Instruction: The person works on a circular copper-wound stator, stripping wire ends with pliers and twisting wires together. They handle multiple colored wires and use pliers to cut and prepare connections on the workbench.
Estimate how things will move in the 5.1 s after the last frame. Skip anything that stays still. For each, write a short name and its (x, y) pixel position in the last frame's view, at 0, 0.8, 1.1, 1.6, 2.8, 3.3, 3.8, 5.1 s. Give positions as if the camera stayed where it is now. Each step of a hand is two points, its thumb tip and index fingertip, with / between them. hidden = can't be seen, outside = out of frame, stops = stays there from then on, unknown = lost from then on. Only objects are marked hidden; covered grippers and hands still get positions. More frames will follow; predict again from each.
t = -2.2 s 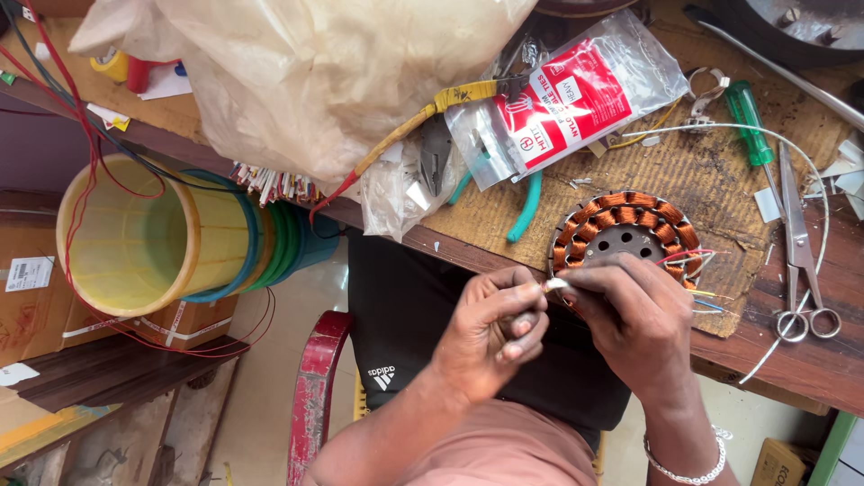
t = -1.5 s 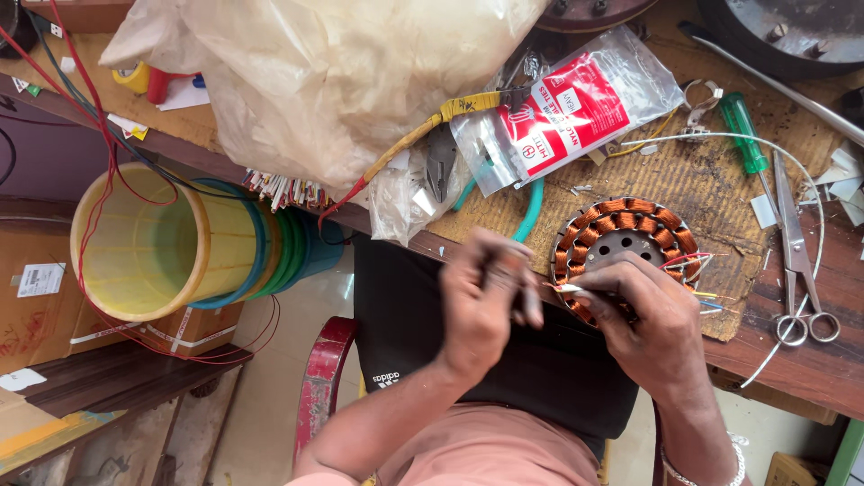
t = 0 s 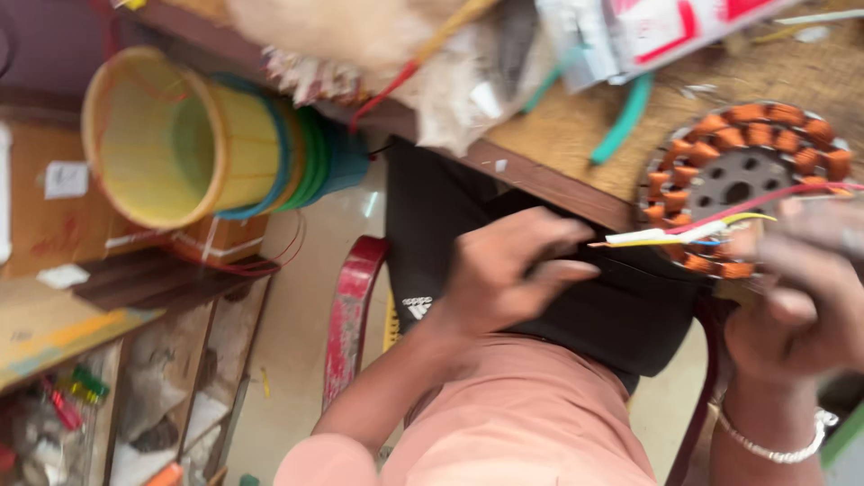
copper-wound stator with colored leads: (745, 189) (745, 189) (745, 189) (745, 189) (745, 189) (756, 231) (757, 215) (752, 223)
thin black wire: hidden hidden hidden (625, 422) (621, 297) hidden hidden hidden
left hand: (586, 271)/(570, 237) (661, 336)/(680, 318) (728, 320)/(740, 300) (578, 388)/(586, 375) (597, 285)/(593, 248) (628, 283)/(621, 272) (625, 256)/(591, 220) (620, 305)/(607, 257)
right hand: (738, 320)/(744, 311) (699, 380)/(666, 343) (683, 388)/(659, 356) (785, 414)/(759, 405) (697, 333)/(711, 309) (654, 280)/(667, 258) (657, 277)/(666, 249) (646, 291)/(656, 268)

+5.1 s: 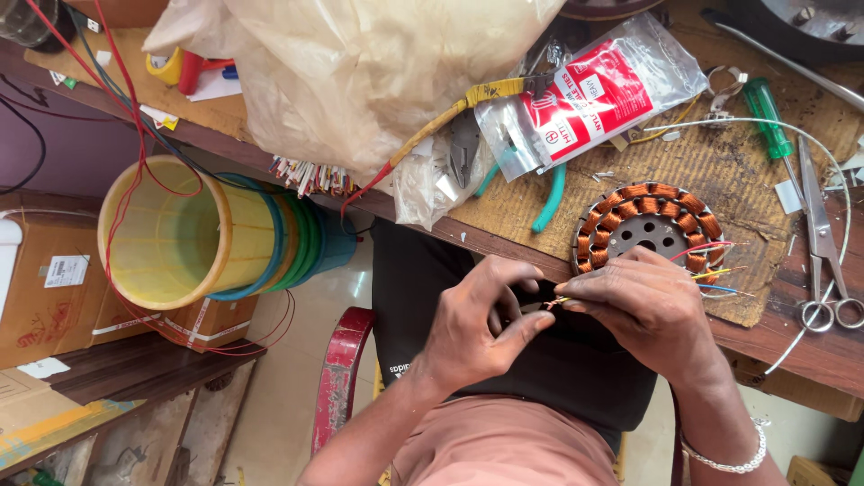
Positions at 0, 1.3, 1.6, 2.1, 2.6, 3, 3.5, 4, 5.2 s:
copper-wound stator with colored leads: (649, 240) (642, 225) (650, 221) (642, 245) (642, 245) (642, 245) (669, 246) (665, 238) (665, 239)
yellow-taped probe with red cable: (486, 92) (486, 92) (486, 92) (504, 92) (548, 274) (664, 376) outside (812, 273) (840, 289)
left hand: (545, 320)/(528, 281) (549, 302)/(542, 311) (493, 321)/(490, 311) (486, 113)/(508, 76) (584, 280)/(569, 285) (685, 431)/(699, 406) (781, 256)/(783, 238) (761, 242)/(802, 169) (754, 245)/(731, 234)
right hand: (568, 307)/(570, 285) (562, 289)/(565, 282) (564, 312)/(576, 283) (549, 416)/(550, 403) (653, 404)/(615, 362) (708, 407)/(681, 355) outside (776, 242)/(783, 222) outside

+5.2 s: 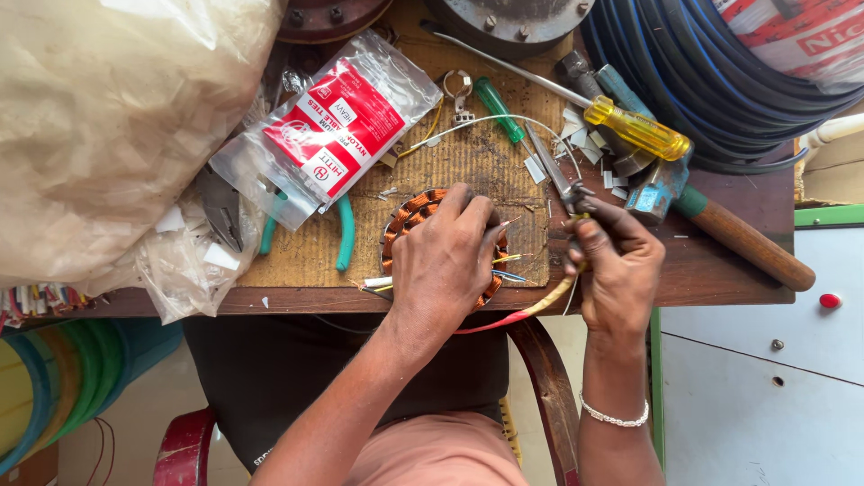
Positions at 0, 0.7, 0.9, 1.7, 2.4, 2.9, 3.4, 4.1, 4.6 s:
copper-wound stator with colored leads: (440, 246) (441, 248) (445, 247) (454, 244) (463, 251) (463, 268) stops
yellow-taped probe with red cable: (582, 232) (565, 222) (554, 223) (619, 255) (610, 279) (634, 297) (630, 305) (639, 331) (623, 307)
left hand: (503, 231)/(483, 227) (505, 227)/(484, 232) (507, 226)/(487, 230) (564, 226)/(570, 184) (570, 236)/(595, 198) (600, 236)/(605, 209) (604, 248)/(602, 238) (599, 253)/(607, 238) (582, 250)/(584, 222)
right hand: (583, 220)/(585, 201) (568, 221)/(564, 210) (555, 228)/(555, 218) (625, 239)/(604, 241) (604, 254)/(585, 256) (614, 258)/(593, 246) (601, 278)/(597, 265) (614, 285)/(591, 279) (599, 263)/(579, 269)

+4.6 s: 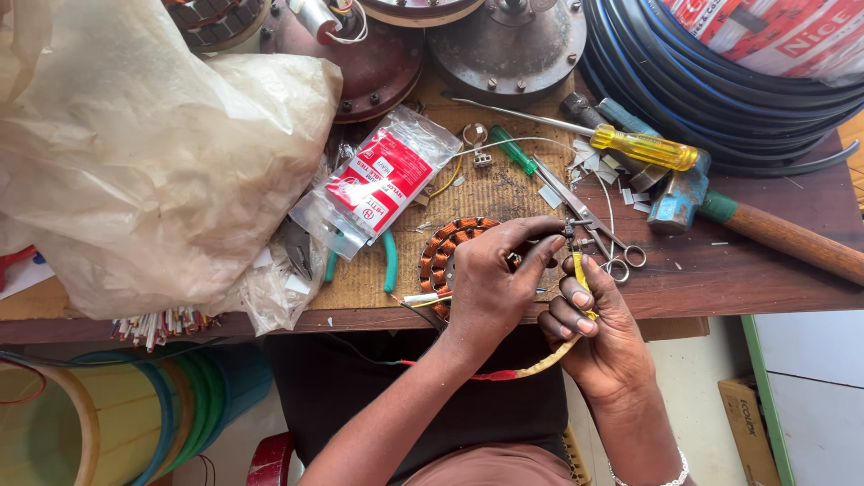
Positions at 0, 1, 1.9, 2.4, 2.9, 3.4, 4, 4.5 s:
yellow-taped probe with red cable: (581, 274) (577, 283) (607, 295) (596, 307) (559, 317) (640, 266) (573, 241) (569, 243)
left hand: (558, 242)/(557, 221) (562, 251)/(566, 229) (575, 274)/(583, 255) (582, 284)/(591, 243) (556, 288)/(559, 273) (516, 260)/(506, 233) (521, 239)/(505, 240) (516, 237)/(500, 236)
right hand: (593, 261)/(577, 268) (594, 273)/(572, 277) (614, 282)/(598, 283) (590, 302)/(598, 313) (556, 303)/(543, 304) (657, 257)/(634, 250) (571, 240)/(576, 231) (562, 245)/(573, 236)

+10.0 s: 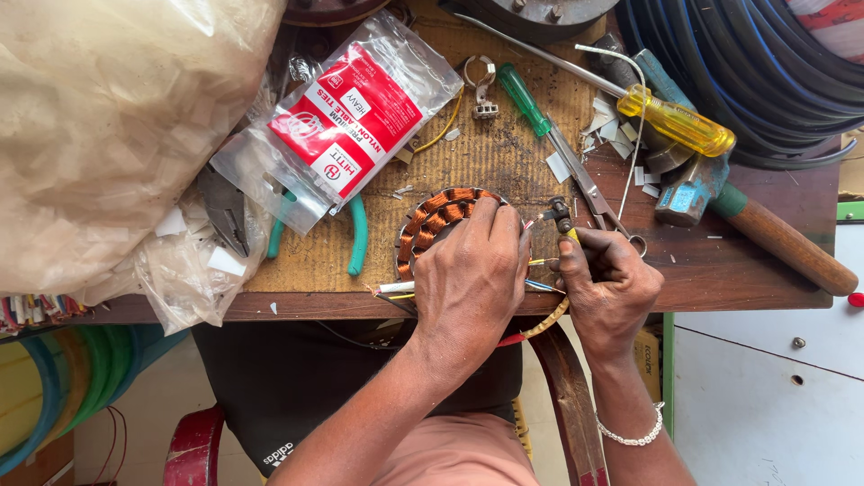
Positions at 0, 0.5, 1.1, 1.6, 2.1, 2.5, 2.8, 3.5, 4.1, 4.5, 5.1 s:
copper-wound stator with colored leads: (460, 250) (460, 249) (460, 248) (460, 249) (462, 250) (459, 249) (459, 249) (461, 250) (460, 251) (461, 251) (476, 285)
yellow-taped probe with red cable: (570, 236) (569, 236) (568, 234) (569, 235) (569, 236) (567, 236) (568, 236) (570, 238) (570, 238) (569, 239) (649, 294)
left hand: (528, 236)/(505, 231) (529, 233)/(507, 231) (527, 235)/(507, 229) (529, 234)/(506, 229) (527, 235)/(506, 232) (527, 234)/(505, 231) (528, 234)/(506, 231) (528, 235)/(504, 233) (526, 234)/(504, 234) (528, 232)/(505, 235) (536, 380)/(512, 369)
right hand: (562, 241)/(572, 234) (561, 241)/(570, 235) (562, 239)/(573, 234) (561, 240)/(572, 235) (562, 241)/(573, 236) (559, 241)/(572, 235) (560, 241)/(572, 235) (560, 241)/(575, 235) (557, 242)/(573, 237) (557, 243)/(573, 238) (658, 300)/(645, 297)

